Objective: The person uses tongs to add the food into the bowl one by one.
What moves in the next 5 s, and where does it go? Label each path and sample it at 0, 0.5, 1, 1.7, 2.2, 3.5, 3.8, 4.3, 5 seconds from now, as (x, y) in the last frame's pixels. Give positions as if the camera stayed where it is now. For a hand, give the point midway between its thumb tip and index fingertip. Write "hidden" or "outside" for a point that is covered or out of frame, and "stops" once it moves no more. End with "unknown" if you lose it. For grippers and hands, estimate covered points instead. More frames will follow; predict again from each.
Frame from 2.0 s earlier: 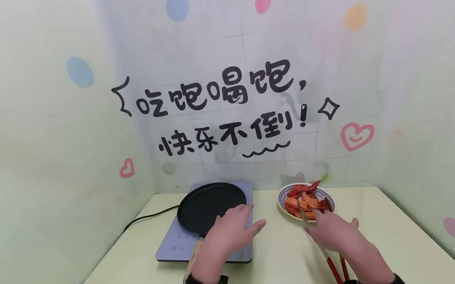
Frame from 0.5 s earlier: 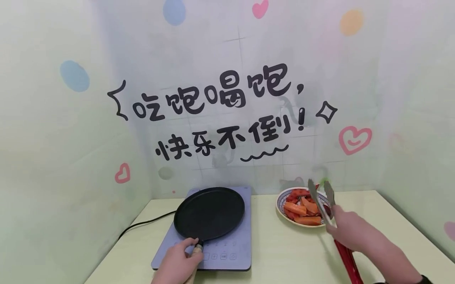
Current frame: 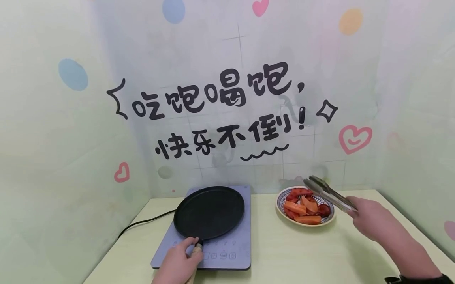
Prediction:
metal tongs with red handles: (359, 214) (373, 225) (368, 228) (372, 223) (375, 221) (369, 219) (366, 217) (356, 216) (347, 218)
orange fried dough stick: (309, 204) (309, 204) (309, 204) (311, 205) (312, 205) (304, 195) (301, 190) (290, 189) (281, 191)
right hand: (339, 207) (347, 221) (344, 223) (351, 221) (358, 221) (346, 211) (343, 207) (334, 206) (326, 208)

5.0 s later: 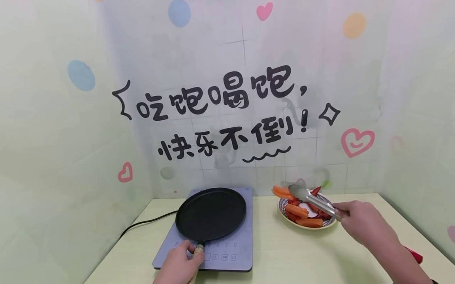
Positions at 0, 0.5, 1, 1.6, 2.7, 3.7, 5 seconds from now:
metal tongs with red handles: (349, 220) (343, 218) (339, 220) (331, 224) (316, 230) (307, 236) (285, 236)
orange fried dough stick: (283, 192) (277, 191) (272, 192) (264, 198) (250, 208) (242, 218) (226, 225)
right hand: (328, 210) (325, 209) (319, 211) (310, 216) (297, 225) (288, 233) (267, 233)

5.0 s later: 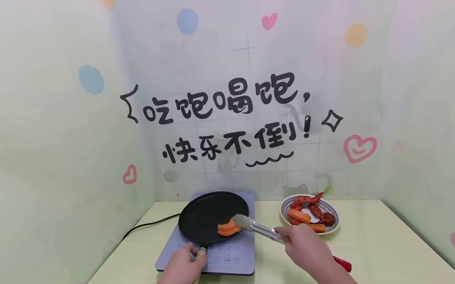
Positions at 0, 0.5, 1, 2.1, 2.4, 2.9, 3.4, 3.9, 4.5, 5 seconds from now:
metal tongs with red handles: (288, 240) (283, 241) (279, 239) (286, 225) (306, 213) (339, 213) (348, 224) (349, 227) stops
right hand: (270, 236) (266, 238) (262, 238) (271, 223) (287, 209) (319, 214) (324, 223) (326, 228) stops

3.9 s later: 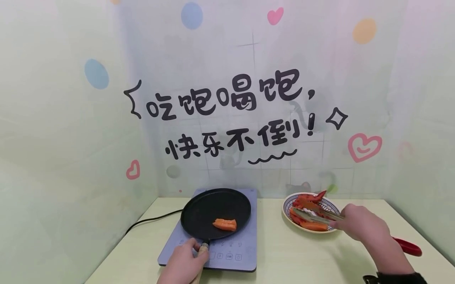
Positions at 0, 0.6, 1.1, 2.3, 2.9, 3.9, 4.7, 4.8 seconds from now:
metal tongs with red handles: (352, 226) (351, 230) (352, 228) (348, 216) (339, 209) (311, 215) (287, 223) (285, 223)
orange fried dough stick: (301, 214) (303, 213) (305, 212) (299, 189) (287, 180) (259, 193) (236, 206) (234, 206)
right hand: (328, 226) (327, 228) (327, 227) (326, 210) (318, 204) (290, 214) (268, 222) (266, 221)

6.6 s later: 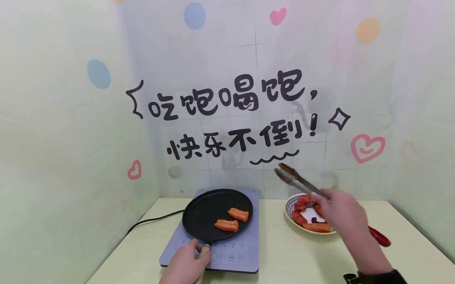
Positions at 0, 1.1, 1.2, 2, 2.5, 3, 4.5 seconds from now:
metal tongs with red handles: (329, 204) (358, 227) (357, 228) (349, 231) (354, 231) (355, 224) (292, 228)
red chicken wing: (306, 201) (306, 201) (306, 201) (306, 201) (308, 200) (303, 193) (234, 194)
right hand: (308, 194) (338, 223) (337, 223) (330, 223) (334, 225) (335, 222) (275, 226)

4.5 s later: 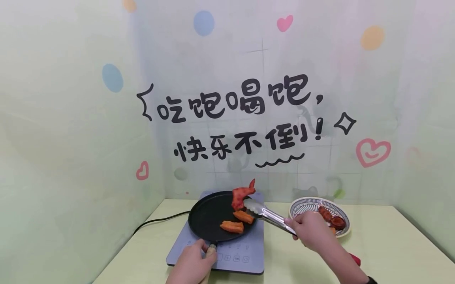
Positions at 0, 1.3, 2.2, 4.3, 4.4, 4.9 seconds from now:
metal tongs with red handles: (299, 230) (248, 218) (246, 222) (358, 214) (357, 216) (355, 217)
red chicken wing: (242, 194) (209, 205) (207, 207) stops
brown roasted meat piece: hidden (327, 212) (327, 212) (335, 207) (334, 210) (330, 207)
right hand: (281, 227) (235, 218) (231, 221) (347, 222) stops

